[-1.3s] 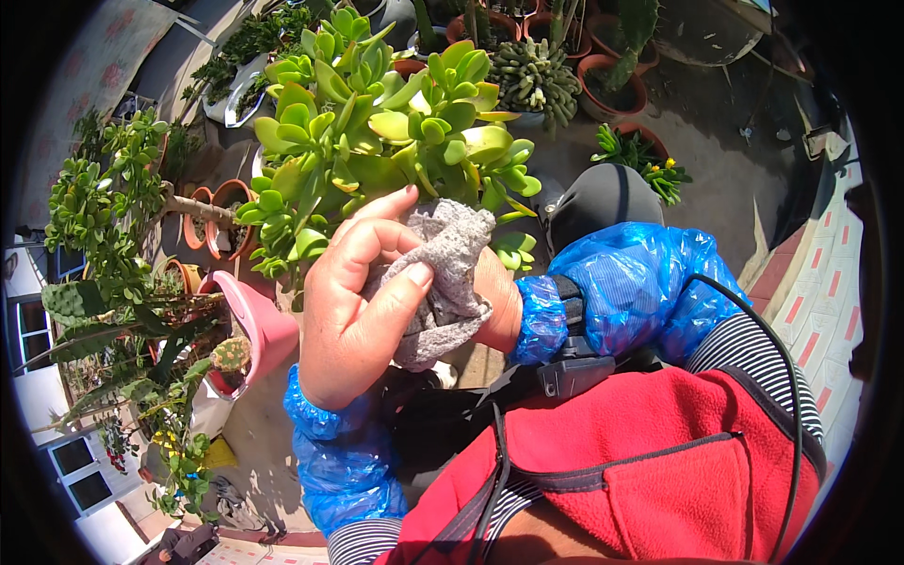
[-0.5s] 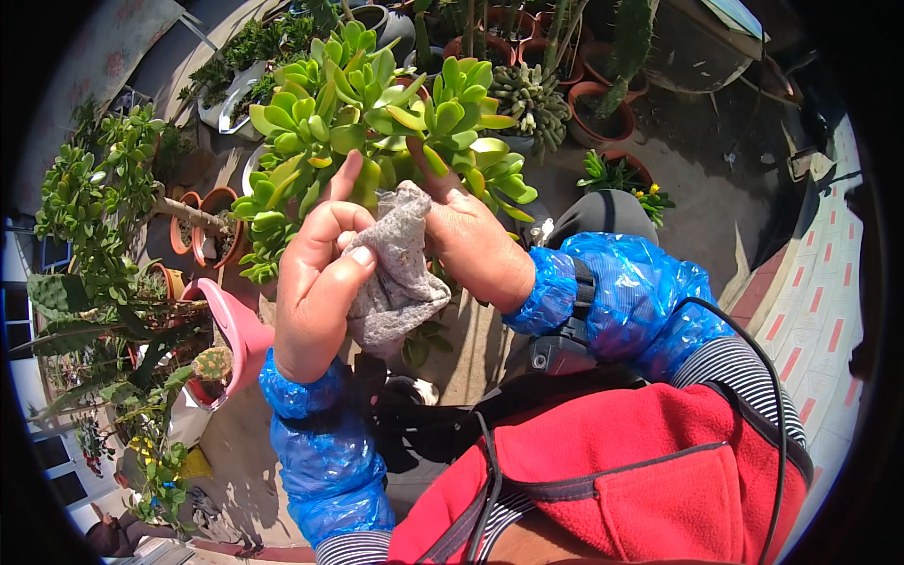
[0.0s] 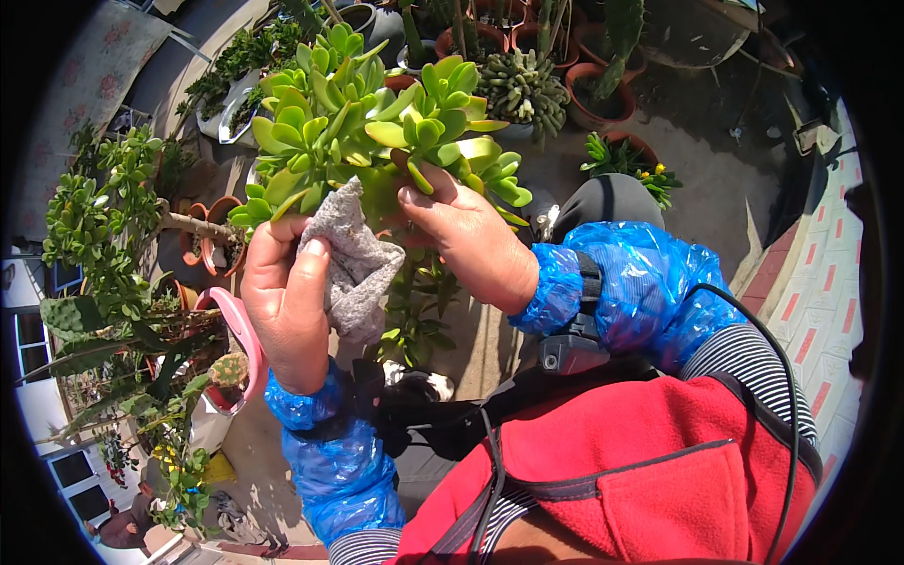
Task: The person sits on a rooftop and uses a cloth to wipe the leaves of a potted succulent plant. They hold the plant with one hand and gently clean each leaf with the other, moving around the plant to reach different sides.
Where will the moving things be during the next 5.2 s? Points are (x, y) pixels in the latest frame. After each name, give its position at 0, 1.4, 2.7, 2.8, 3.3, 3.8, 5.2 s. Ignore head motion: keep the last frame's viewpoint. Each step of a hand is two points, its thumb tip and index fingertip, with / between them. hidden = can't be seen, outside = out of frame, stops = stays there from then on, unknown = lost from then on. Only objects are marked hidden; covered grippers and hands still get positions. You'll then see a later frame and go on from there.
grey wiping cloth: (353, 264) (353, 198) (437, 365) (427, 373) (403, 383) (411, 370) (432, 366)
left hand: (319, 244)/(316, 214) (349, 215)/(333, 192) (437, 401)/(378, 346) (437, 406)/(392, 338) (377, 397)/(378, 356) (385, 378)/(392, 344) (414, 374)/(419, 338)
right hand: (400, 194)/(380, 162) (406, 165)/(345, 187) (468, 385)/(446, 369) (475, 375)/(453, 364) (622, 179)/(614, 162) (614, 248)/(608, 250) (626, 229)/(612, 240)

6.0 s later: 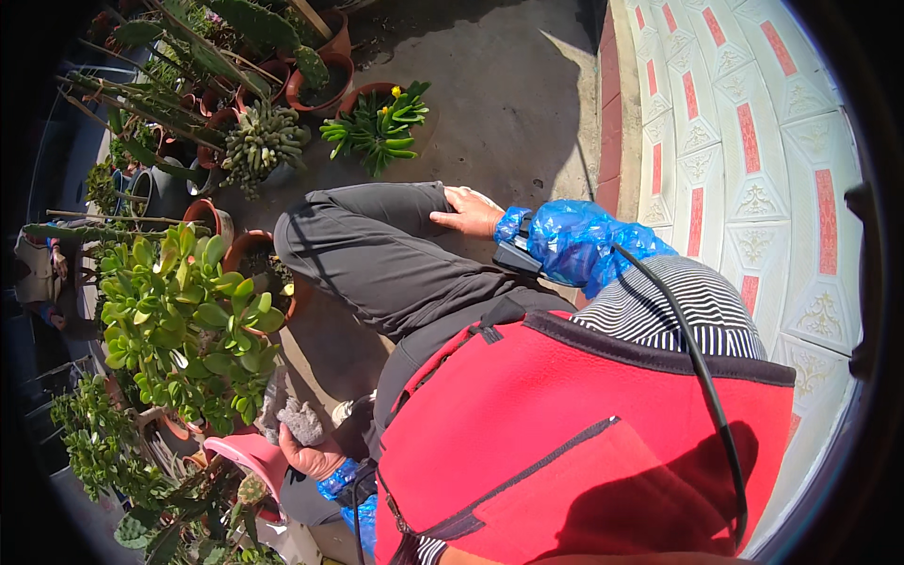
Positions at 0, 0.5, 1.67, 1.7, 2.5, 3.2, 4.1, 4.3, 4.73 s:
grey wiping cloth: (294, 417) (303, 421) (316, 416) (316, 416) (326, 400) (324, 393) (186, 464) (148, 457) (149, 430)
left hand: (279, 428)/(278, 406) (293, 432)/(292, 413) (305, 423)/(295, 401) (305, 423)/(296, 400) (312, 409)/(309, 392) (312, 394)/(311, 383) (202, 462)/(167, 455) (166, 472)/(130, 451) (172, 441)/(159, 407)
right hand: (431, 215)/(436, 193) (426, 268)/(415, 230) (414, 219)/(400, 221) (414, 218)/(403, 221) (452, 247)/(423, 225) (452, 234)/(434, 212) (196, 434)/(173, 433) (142, 433)/(137, 431) (110, 396)/(107, 395)

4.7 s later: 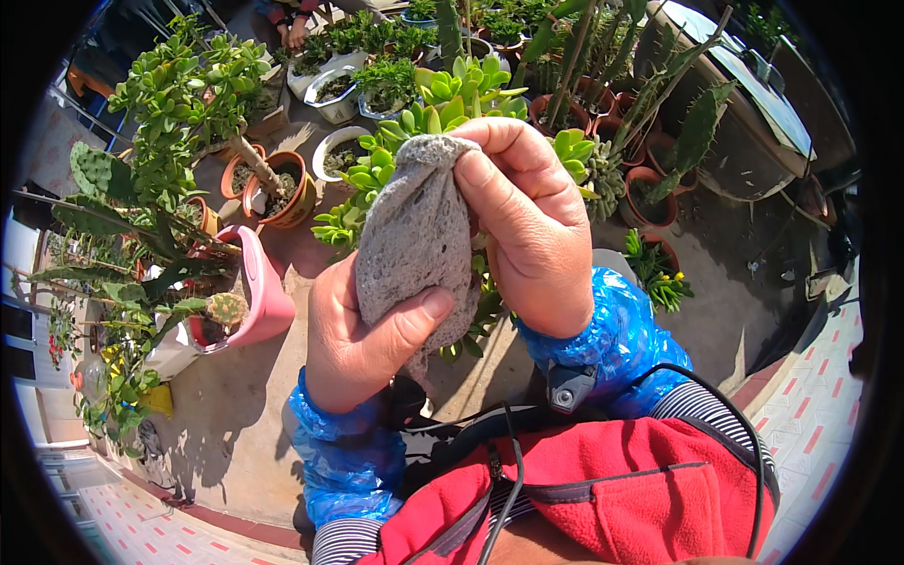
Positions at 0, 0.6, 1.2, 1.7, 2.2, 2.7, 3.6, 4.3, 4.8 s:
grey wiping cloth: (415, 247) (429, 249) (415, 299) (368, 289) (346, 282) (309, 260) (336, 166) (428, 165) (375, 157)
left hand: (445, 310)/(428, 236) (431, 315)/(402, 193) (382, 384)/(369, 278) (364, 321)/(335, 230) (323, 319)/(316, 213) (288, 273)/(275, 224) (362, 164)/(325, 135) (443, 173)/(423, 143) (395, 160)/(368, 136)
right hand: (467, 156)/(447, 141) (438, 211)/(440, 185) (460, 189)/(458, 169) (391, 291)/(385, 270) (371, 314)/(378, 276) (382, 300)/(390, 266) (437, 207)/(432, 177) (523, 158)/(437, 148) (541, 169)/(443, 159)

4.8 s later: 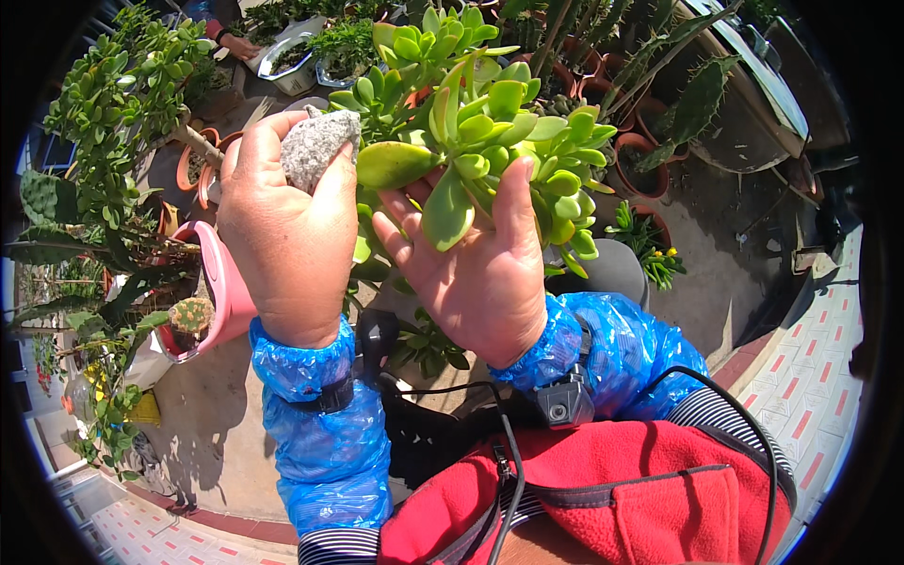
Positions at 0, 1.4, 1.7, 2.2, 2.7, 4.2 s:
grey wiping cloth: (318, 145) (368, 201) (343, 216) (324, 228) (321, 244) (351, 234)
left hand: (345, 146)/(307, 119) (393, 212)/(355, 179) (363, 226)/(331, 199) (340, 236)/(316, 214) (338, 257)/(307, 231) (356, 249)/(330, 220)
right hand: (539, 152)/(409, 138) (483, 167)/(426, 148) (476, 173)/(416, 162) (420, 221)/(395, 191) (402, 203)/(353, 202) (387, 219)/(352, 228)

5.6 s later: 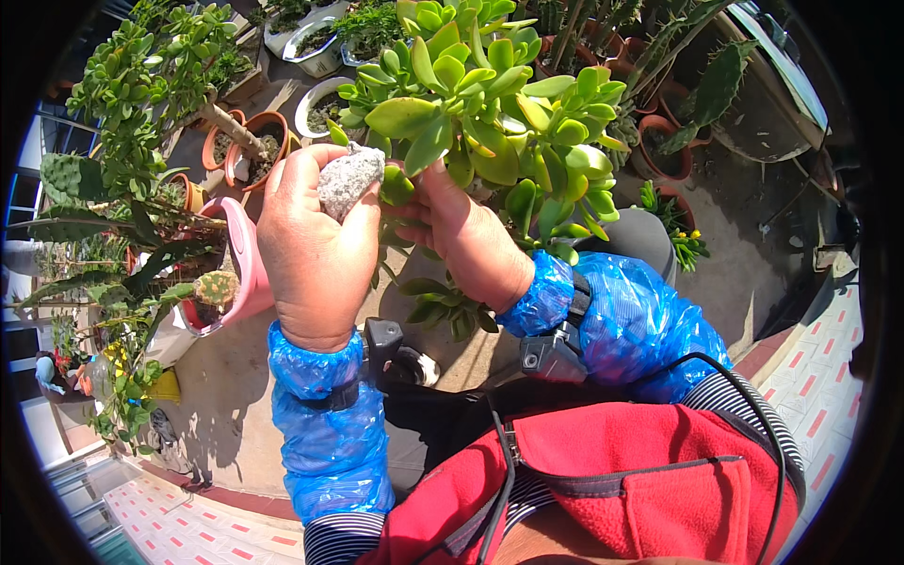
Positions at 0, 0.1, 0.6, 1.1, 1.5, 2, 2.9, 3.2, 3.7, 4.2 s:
grey wiping cloth: (349, 179) (362, 182) (327, 183) (390, 206) (340, 186) (367, 243) (338, 169) (356, 148) (348, 179) (362, 181)
left hand: (371, 190)/(348, 159) (373, 188)/(353, 158) (362, 187)/(333, 160) (405, 214)/(385, 176) (359, 195)/(334, 161) (371, 255)/(360, 220) (368, 167)/(328, 138) (367, 166)/(341, 128) (348, 186)/(325, 175) (362, 190)/(348, 166)
right hand: (438, 145)/(387, 169) (437, 148)/(383, 172) (448, 136)/(388, 163) (441, 138)/(381, 164) (399, 178)/(376, 176) (405, 177)/(381, 184) (360, 257)/(350, 220) (359, 275)/(349, 229) (360, 292)/(354, 237) (357, 286)/(360, 241)

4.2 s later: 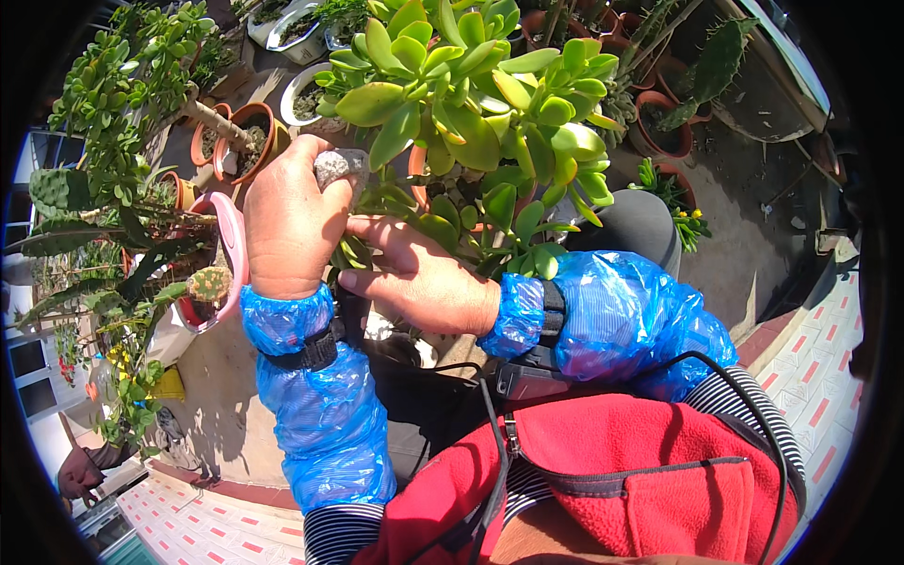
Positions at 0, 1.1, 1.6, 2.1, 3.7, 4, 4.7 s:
grey wiping cloth: (340, 169) hidden hidden hidden (397, 131) (409, 121) (412, 118)
left hand: (340, 179)/(326, 155) (363, 192)/(379, 172) (372, 191)/(379, 172) (412, 182)/(407, 167) (408, 138)/(333, 85) (423, 129)/(314, 79) (435, 121)/(335, 57)
right hand: (339, 280)/(342, 231) (401, 184)/(388, 176) (410, 165)/(386, 171) (447, 159)/(432, 148) (482, 115)/(451, 100) (484, 103)/(433, 97) (488, 112)/(441, 106)

